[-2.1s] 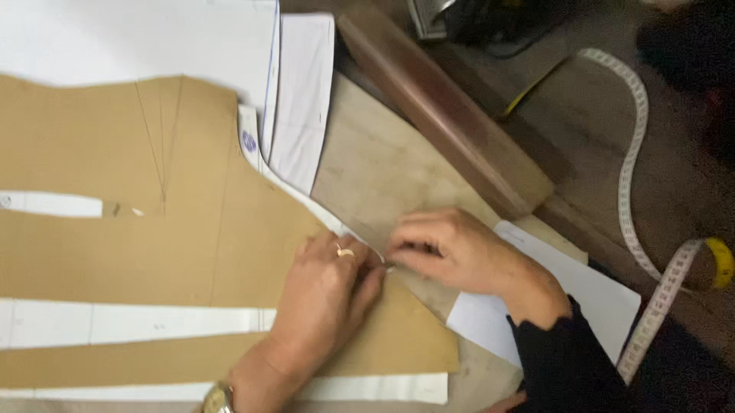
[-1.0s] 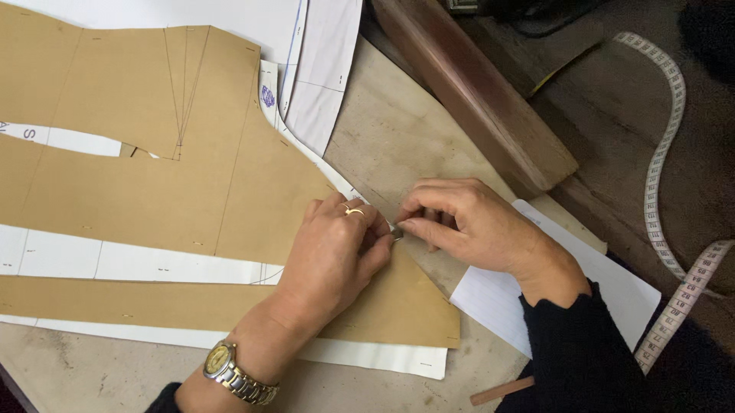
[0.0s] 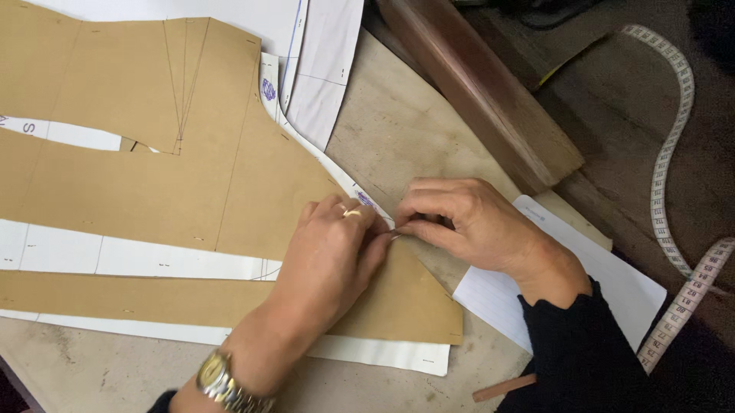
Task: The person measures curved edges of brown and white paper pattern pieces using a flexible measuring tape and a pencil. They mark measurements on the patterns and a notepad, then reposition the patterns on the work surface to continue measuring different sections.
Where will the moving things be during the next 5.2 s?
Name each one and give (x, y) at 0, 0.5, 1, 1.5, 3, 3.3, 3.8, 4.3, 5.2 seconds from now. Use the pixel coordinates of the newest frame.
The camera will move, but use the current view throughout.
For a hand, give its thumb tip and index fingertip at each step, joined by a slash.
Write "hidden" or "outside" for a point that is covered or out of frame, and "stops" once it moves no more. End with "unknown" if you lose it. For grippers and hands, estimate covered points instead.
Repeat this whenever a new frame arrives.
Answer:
yellow and white measuring tape: (687, 298) (683, 303) (679, 304) (678, 306) (674, 306) (673, 305) (672, 305) (671, 306) (667, 313)
left hand: (384, 237)/(377, 240) (361, 251)/(352, 260) (362, 257)/(352, 265) (361, 258)/(350, 267) (362, 262)/(351, 271) (364, 262)/(352, 271) stops
right hand: (401, 227)/(401, 227) (403, 227)/(406, 231) (407, 228)/(407, 234) (406, 228)/(406, 234) (407, 232)/(406, 234) (406, 234)/(403, 233) (405, 233)/(401, 234) (406, 233)/(402, 233) (384, 244)/(385, 246)

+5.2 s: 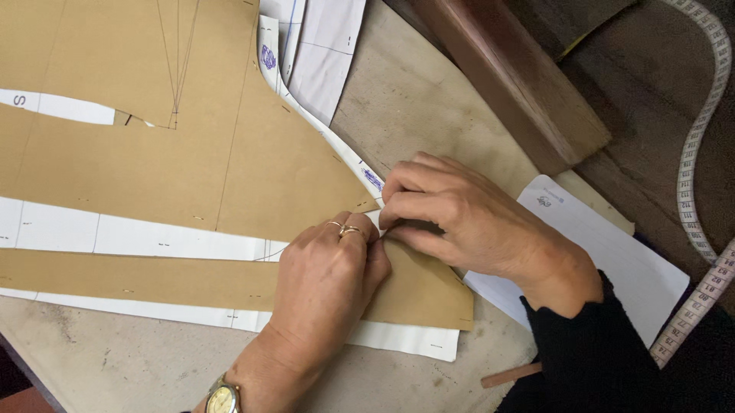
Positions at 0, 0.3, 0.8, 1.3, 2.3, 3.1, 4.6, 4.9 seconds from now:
yellow and white measuring tape: (701, 301) (697, 304) (692, 310) (691, 313) (690, 315) (686, 323) (706, 305) (626, 370)
left hand: (368, 237)/(361, 248) (369, 243)/(361, 250) (352, 271)/(333, 281) (350, 273)/(335, 281) (356, 274)/(337, 282) (351, 282)/(337, 285) (65, 28)/(64, 17) outside
right hand: (391, 224)/(392, 225) (387, 227)/(396, 230) (385, 228)/(390, 228) (384, 228)/(392, 230) (385, 228)/(389, 228) (380, 241)/(382, 234) (421, 305)/(423, 306) (369, 304)/(359, 296)

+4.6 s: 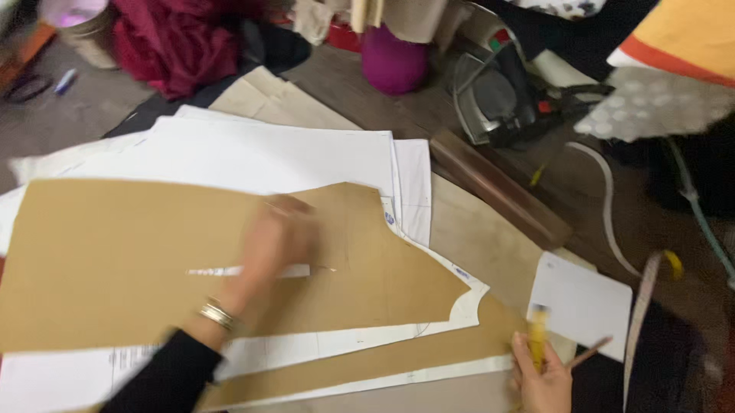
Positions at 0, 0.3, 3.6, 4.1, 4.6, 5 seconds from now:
yellow and white measuring tape: (641, 304) (624, 338) (632, 379) (637, 381) (634, 369) (631, 365)
white paper pattern piece marked SIZE L2: (218, 158) (218, 158) hidden (221, 264) (229, 254) (225, 251)
white paper pattern piece with ruled lines: (413, 184) (413, 184) hidden (400, 327) stops
left hand: (307, 232)/(305, 226) (270, 204)/(259, 198) unknown
right hand: (516, 338)/(514, 339) (496, 343)/(484, 341) (510, 402)/(486, 397) (519, 392)/(492, 375) (452, 326)/(458, 324) (448, 324)/(449, 326)

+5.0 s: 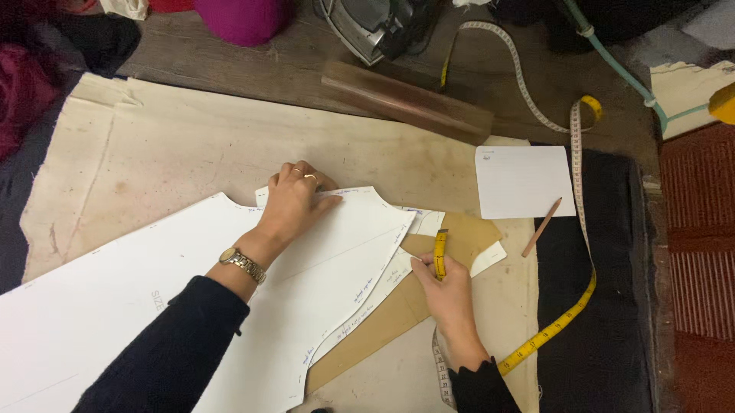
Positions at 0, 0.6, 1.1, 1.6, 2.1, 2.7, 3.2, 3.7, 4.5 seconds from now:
yellow and white measuring tape: (583, 224) (583, 231) (570, 234) (560, 233) (557, 230) (556, 233) stops
white paper pattern piece marked SIZE L2: (161, 298) (165, 350) (116, 339) stops
white paper pattern piece with ruled lines: (377, 285) (205, 233) stops
left hand: (334, 201)/(329, 190) (297, 248)/(294, 244) (338, 283)/(362, 267) (329, 264)/(340, 261) (333, 264)/(346, 258) (334, 264)/(346, 257) (334, 264)/(346, 257) (337, 262)/(346, 256) (337, 259)/(340, 261)
right hand: (415, 261)/(418, 262) (419, 260)/(417, 264) (369, 296)/(359, 282) (357, 278)/(357, 281) (360, 275)/(359, 275) (360, 273)/(359, 277) (362, 272)/(359, 276) (356, 274)/(359, 271) (366, 271)/(363, 274)

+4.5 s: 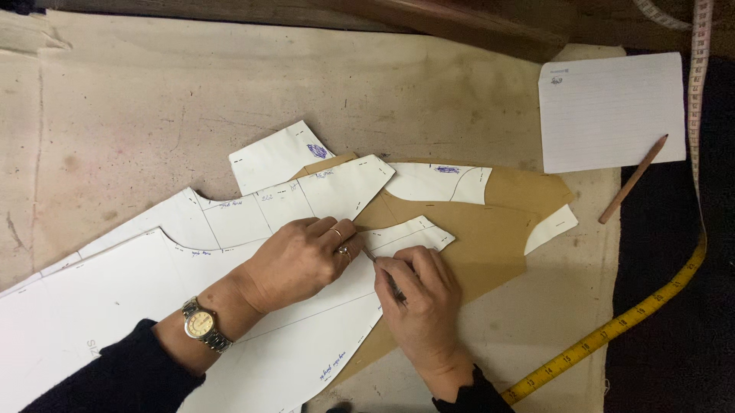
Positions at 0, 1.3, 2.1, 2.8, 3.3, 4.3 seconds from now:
left hand: (347, 242)/(351, 242) (374, 247)/(364, 252) (380, 252)/(363, 253) (380, 251)/(355, 258) (382, 251)/(375, 253) (389, 260)/(378, 267)
right hand: (385, 259)/(381, 265) (390, 259)/(388, 271) (399, 272)/(399, 274) (400, 272)/(399, 272) (403, 269)/(399, 272) (415, 273)/(413, 274)

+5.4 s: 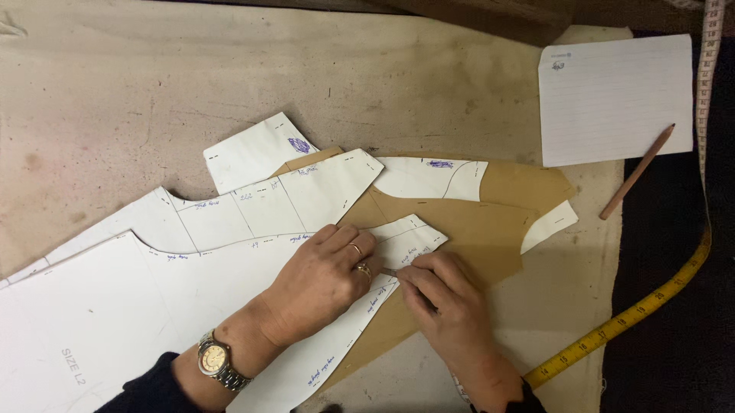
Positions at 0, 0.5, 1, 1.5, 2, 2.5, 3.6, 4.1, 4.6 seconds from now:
yellow and white measuring tape: (705, 206) (705, 205) (700, 204) (695, 201) stops
left hand: (375, 255)/(359, 271) (384, 263)/(378, 271) stops
right hand: (408, 269)/(405, 276) (407, 272)/(403, 277) (408, 277)/(406, 272) (425, 278)/(417, 276) (426, 276)/(417, 274) (428, 278)/(414, 274) (431, 278)/(415, 277) (427, 275)/(414, 275) (425, 279)/(416, 278)

